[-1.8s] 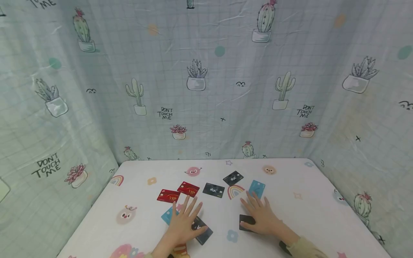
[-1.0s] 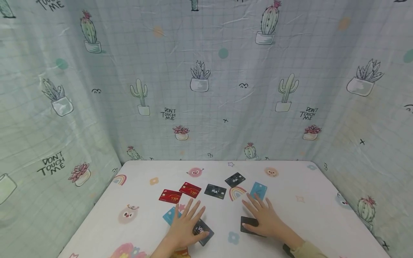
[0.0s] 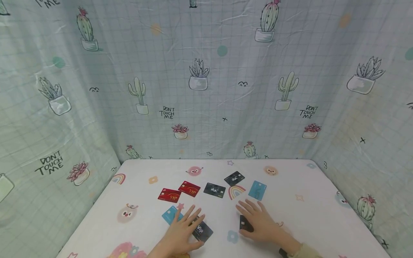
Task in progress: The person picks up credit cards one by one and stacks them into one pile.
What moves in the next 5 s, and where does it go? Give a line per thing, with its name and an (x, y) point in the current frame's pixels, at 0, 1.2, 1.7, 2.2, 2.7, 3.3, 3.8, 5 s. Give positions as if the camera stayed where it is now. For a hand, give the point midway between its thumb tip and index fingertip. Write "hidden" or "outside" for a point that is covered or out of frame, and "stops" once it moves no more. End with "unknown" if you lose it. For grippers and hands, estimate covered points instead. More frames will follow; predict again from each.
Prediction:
left hand: (204, 230) (194, 229) stops
right hand: (236, 219) (217, 227) (211, 230) (205, 234) (202, 235) stops

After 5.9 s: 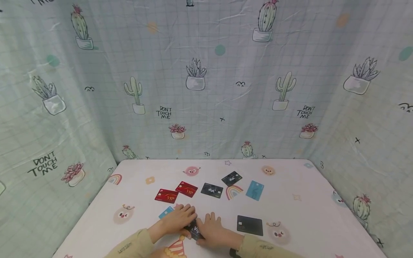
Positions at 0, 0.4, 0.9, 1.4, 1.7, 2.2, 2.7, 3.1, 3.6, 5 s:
black VIP card: (196, 229) (195, 230) (196, 229) (196, 229) (196, 229) (197, 229) (200, 227) (203, 226) (208, 224) (220, 211)
left hand: (193, 230) (193, 229) (193, 230) (193, 230) (193, 231) (195, 230) (196, 228) (198, 228) (202, 227) (213, 213)
right hand: (195, 234) (195, 234) (194, 234) (198, 234) (199, 235) (199, 236) (202, 232) (205, 232) (211, 228) (225, 213)

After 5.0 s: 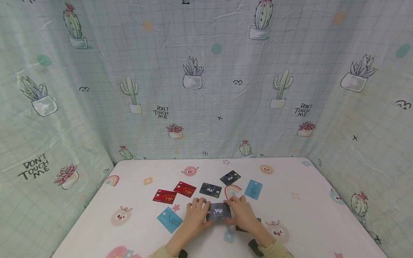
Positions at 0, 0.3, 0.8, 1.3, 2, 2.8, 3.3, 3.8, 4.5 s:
right hand: (223, 213) (225, 210) (227, 207) stops

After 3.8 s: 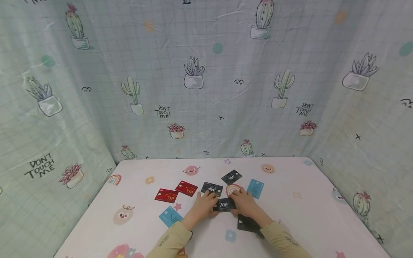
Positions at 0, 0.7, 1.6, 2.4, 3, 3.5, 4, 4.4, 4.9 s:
left hand: (218, 207) (218, 207) (226, 212) (238, 223) (243, 228) stops
right hand: (228, 206) (231, 205) (239, 208) (248, 215) (255, 224) (257, 226) stops

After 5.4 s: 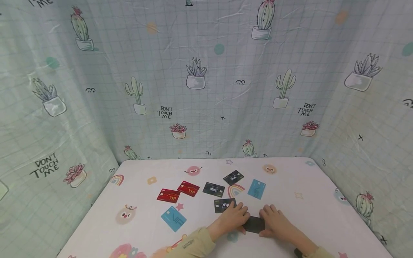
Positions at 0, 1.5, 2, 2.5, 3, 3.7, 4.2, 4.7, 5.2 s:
plain black card: (254, 224) (254, 224) (254, 224) (254, 224) (254, 224) (254, 224) (251, 223) (247, 223) (241, 222)
left hand: (246, 227) (246, 226) (246, 226) (247, 226) (247, 226) (246, 226) (243, 225) (239, 224) (233, 224)
right hand: (259, 229) (257, 228) (258, 228) (258, 228) (258, 227) (257, 227) (254, 226) (250, 225) (244, 224)

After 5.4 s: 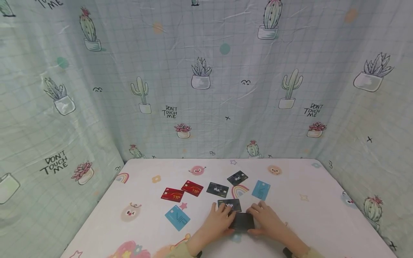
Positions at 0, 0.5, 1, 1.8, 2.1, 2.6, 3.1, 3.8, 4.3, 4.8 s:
plain black card: (243, 221) (238, 218) (235, 215) (233, 210) (232, 209) (230, 208) stops
left hand: (234, 223) (230, 221) (227, 217) (225, 213) (223, 212) (222, 210) stops
right hand: (246, 223) (242, 220) (239, 217) (238, 212) (237, 211) (236, 209) stops

